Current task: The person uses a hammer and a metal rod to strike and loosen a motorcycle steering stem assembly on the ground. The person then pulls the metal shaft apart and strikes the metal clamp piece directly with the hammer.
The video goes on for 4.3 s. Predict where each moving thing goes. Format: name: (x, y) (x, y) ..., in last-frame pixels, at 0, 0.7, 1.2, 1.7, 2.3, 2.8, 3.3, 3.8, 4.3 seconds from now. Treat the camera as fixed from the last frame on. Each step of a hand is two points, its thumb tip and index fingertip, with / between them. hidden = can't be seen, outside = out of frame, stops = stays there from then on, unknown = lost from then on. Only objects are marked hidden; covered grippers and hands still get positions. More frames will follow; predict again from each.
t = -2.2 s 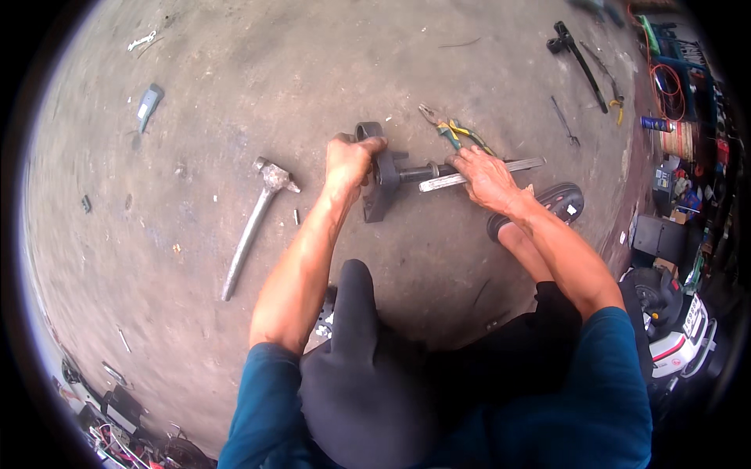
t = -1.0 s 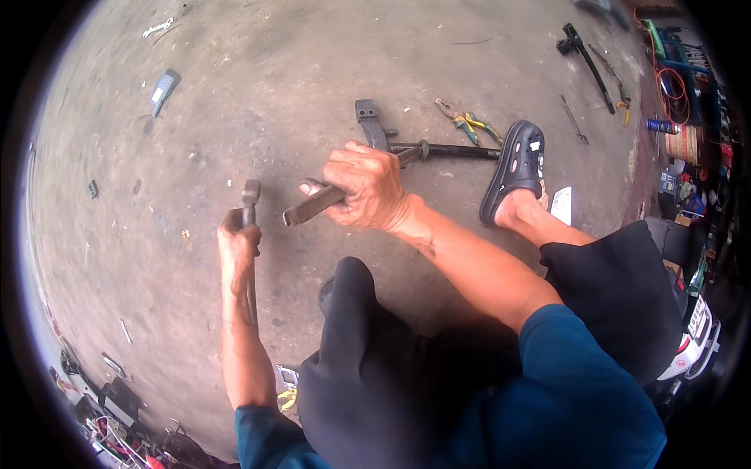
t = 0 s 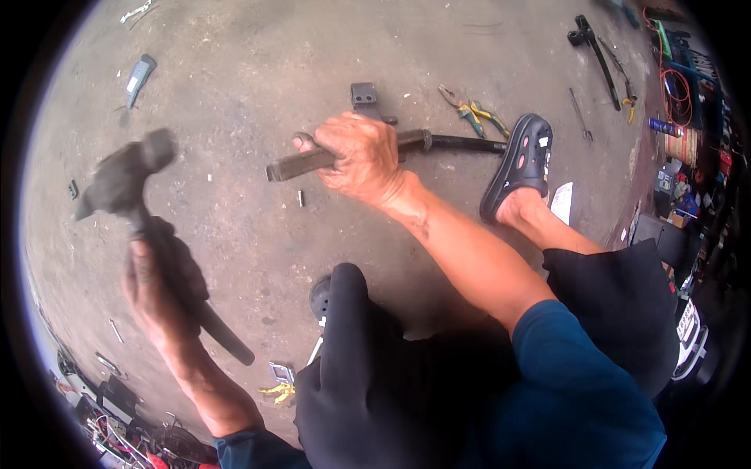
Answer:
steel hammer with metal handle: (155, 240) (95, 272) (128, 253) (218, 226) (104, 279) (240, 222) (169, 242) (168, 253) (230, 234)
long flat metal rod (chisel): (346, 156) (348, 149) (342, 152) (346, 149) (343, 151) (354, 146) (349, 154) (358, 159) (546, 40)
left hand: (133, 229)/(168, 222) (75, 256)/(113, 237) (95, 254)/(145, 229) (204, 220)/(231, 222) (78, 260)/(112, 239) (228, 187)/(251, 211) (151, 221)/(185, 224) (170, 223)/(190, 230) (239, 227)/(224, 219)
right hand: (299, 144)/(336, 151) (310, 146)/(321, 144) (309, 164)/(304, 152) (309, 153)/(318, 147) (299, 141)/(316, 143) (316, 150)/(320, 141) (308, 140)/(325, 140) (321, 146)/(336, 138) (498, 28)/(512, 37)

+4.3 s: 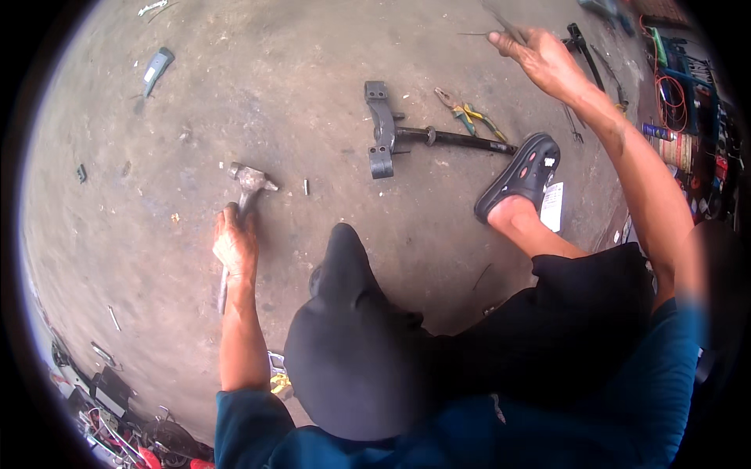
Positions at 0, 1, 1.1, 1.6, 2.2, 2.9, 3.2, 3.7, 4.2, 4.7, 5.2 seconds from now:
steel hammer with metal handle: (239, 218) (294, 175) (294, 175) (294, 175) (251, 215) (242, 248) (227, 245) (201, 256) (183, 257) (219, 210) (190, 216)
long flat metal rod (chisel): (528, 47) (511, 178) (506, 172) (518, 148) (517, 87) (375, 167) (356, 163) (353, 148) (344, 145) (349, 142) (349, 141)
left hand: (247, 216)/(233, 208) (379, 120)/(342, 110) (377, 107)/(356, 111) (353, 194)/(348, 164) (257, 222)/(240, 203) (244, 241)/(240, 245) (229, 232)/(226, 231) (199, 241)/(205, 232) (163, 262)/(187, 235) (192, 201)/(222, 208) (172, 202)/(201, 211)
right hand: (484, 37)/(499, 45) (502, 148)/(501, 155) (501, 147)/(501, 155) (505, 136)/(509, 131) (489, 82)/(492, 73) (333, 179)/(350, 160) (318, 173)/(331, 157) (305, 141)/(331, 141) (309, 151)/(331, 142) (305, 141)/(332, 141) (306, 137)/(338, 142)

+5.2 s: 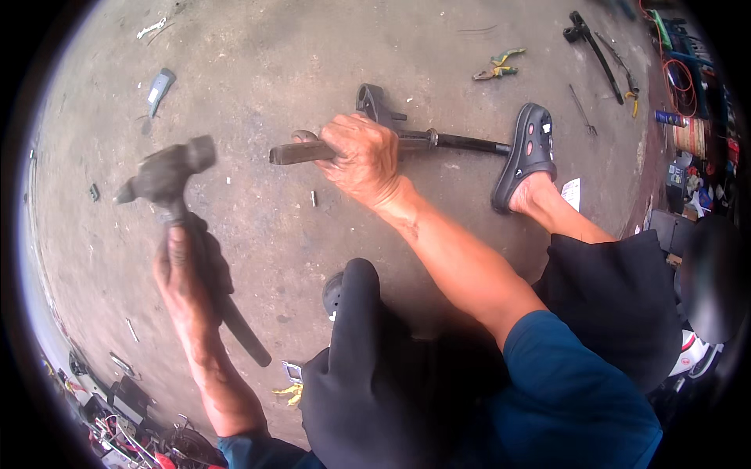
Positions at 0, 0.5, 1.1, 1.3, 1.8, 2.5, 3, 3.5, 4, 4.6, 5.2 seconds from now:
steel hammer with metal handle: (185, 234) (149, 255) (95, 238) (191, 165) (221, 137) (197, 186) (180, 188) (235, 211) (244, 210) stops
long flat metal rod (chisel): (350, 148) (354, 143) (342, 124) (353, 121) (345, 121) (366, 120) (358, 135) (404, 212) stops
black motorcycle steering stem with clamp: (425, 138) (425, 138) (425, 138) (425, 138) (425, 138) (425, 138) (425, 138) (425, 138) (411, 146) (391, 137) (347, 128)
left hand: (170, 220)/(203, 227) (119, 255)/(161, 238) (82, 219)/(123, 206) (167, 153)/(203, 171) (198, 121)/(223, 147) (171, 159)/(196, 186) (181, 158)/(205, 177) (248, 203)/(233, 196) (383, 151)/(357, 128) (354, 147)/(332, 130) (358, 139)/(331, 118)
right hand: (306, 146)/(338, 150) (310, 145)/(332, 142) (305, 120)/(319, 118) (313, 113)/(327, 114) (307, 117)/(315, 119) (321, 111)/(332, 111) (313, 135)/(329, 135) (391, 201)/(410, 172) (446, 163)/(453, 148) (523, 154)/(498, 117) (383, 98)/(391, 76)

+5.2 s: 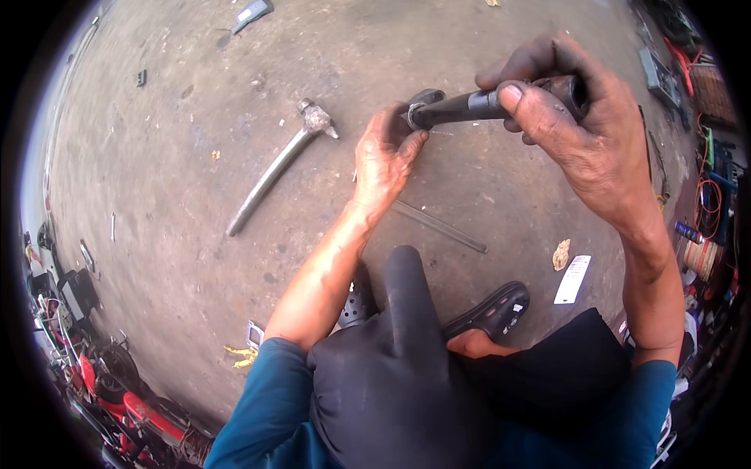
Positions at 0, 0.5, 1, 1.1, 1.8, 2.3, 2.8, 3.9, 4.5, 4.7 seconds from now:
black motorcycle steering stem with clamp: (444, 111) (425, 99) (424, 89) (423, 88) (408, 108) (473, 156) (470, 169) (608, 49) (611, 122) (634, 126)
left hand: (424, 136)/(408, 108) (420, 133)/(405, 98) (421, 131)/(406, 98) (421, 129)/(405, 98) (397, 162)/(371, 129) (412, 173)/(401, 146) (403, 188)/(395, 158) (519, 32)/(538, 13) (581, 108)/(604, 93) (591, 115)/(611, 99)
right hand: (504, 94)/(508, 83) (457, 60)/(475, 50) (428, 32)/(453, 28) (424, 30)/(449, 28) (482, 69)/(492, 52) (568, 234)/(571, 215) (531, 225)/(537, 212) (573, 88)/(571, 71) (562, 133)/(565, 105) (646, 135)/(631, 110)

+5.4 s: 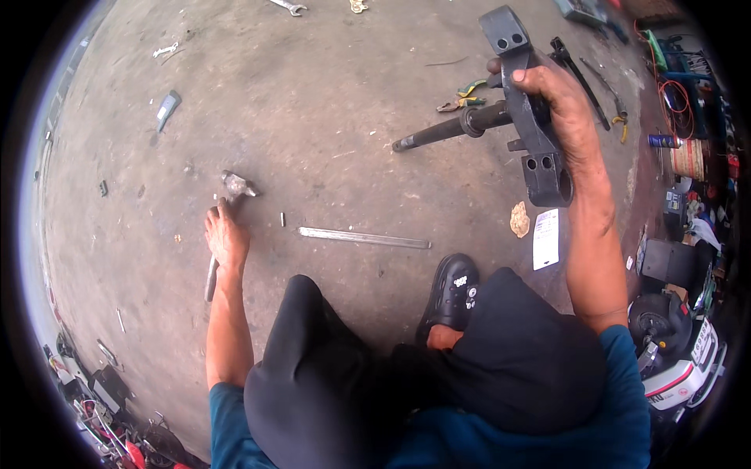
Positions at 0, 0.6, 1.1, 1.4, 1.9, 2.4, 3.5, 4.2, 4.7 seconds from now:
steel hammer with metal handle: (223, 220) (317, 146) (398, 139) (400, 129) (401, 113) (410, 135) (405, 115) (406, 107) (385, 132)
black motorcycle steering stem with clamp: (499, 115) (478, 115) (488, 119) (485, 119) (494, 122) (490, 122) (493, 125) (486, 124) (475, 126)
left hand: (232, 227)/(225, 202) (346, 144)/(325, 114) (411, 145)/(396, 107) (415, 136)/(399, 89) (417, 118)/(395, 77) (420, 140)/(405, 96) (425, 123)/(404, 83) (424, 129)/(406, 85) (402, 141)/(392, 104)
right hand: (520, 67)/(505, 71) (493, 70)/(482, 68) (499, 77)/(485, 71) (501, 68)/(492, 68) (509, 72)/(498, 73) (512, 71)/(500, 76) (516, 77)/(505, 75) (504, 77)/(495, 75) (493, 76)/(490, 71)

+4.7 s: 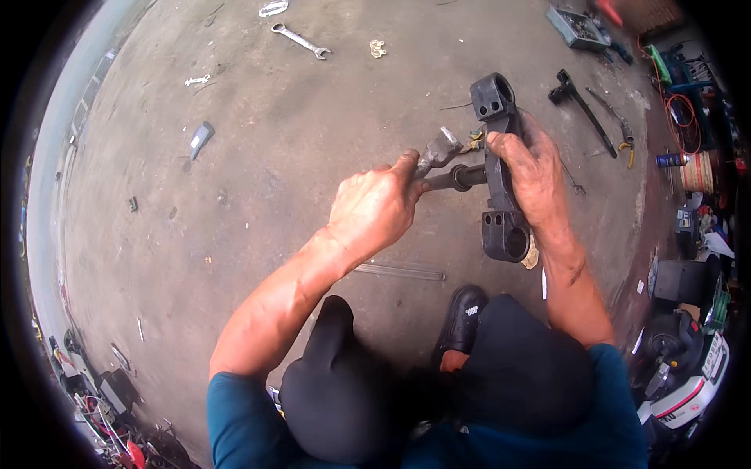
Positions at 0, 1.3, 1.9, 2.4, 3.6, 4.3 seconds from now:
steel hammer with metal handle: (408, 178) (378, 186) (416, 180) (442, 141) (422, 175) (428, 154)
black motorcycle steering stem with clamp: (483, 174) (483, 175) (489, 185) (495, 186) (483, 176) (473, 177)
left hand: (423, 186)/(415, 152) (394, 190)/(378, 167) (429, 185)/(417, 161) (462, 158)/(442, 112) (436, 182)/(421, 157) (444, 168)/(429, 144)
right hand: (498, 131)/(498, 123) (518, 196)/(497, 168) (523, 230)/(510, 202) (520, 235)/(507, 210) (521, 193)/(506, 172) (505, 198)/(491, 176)

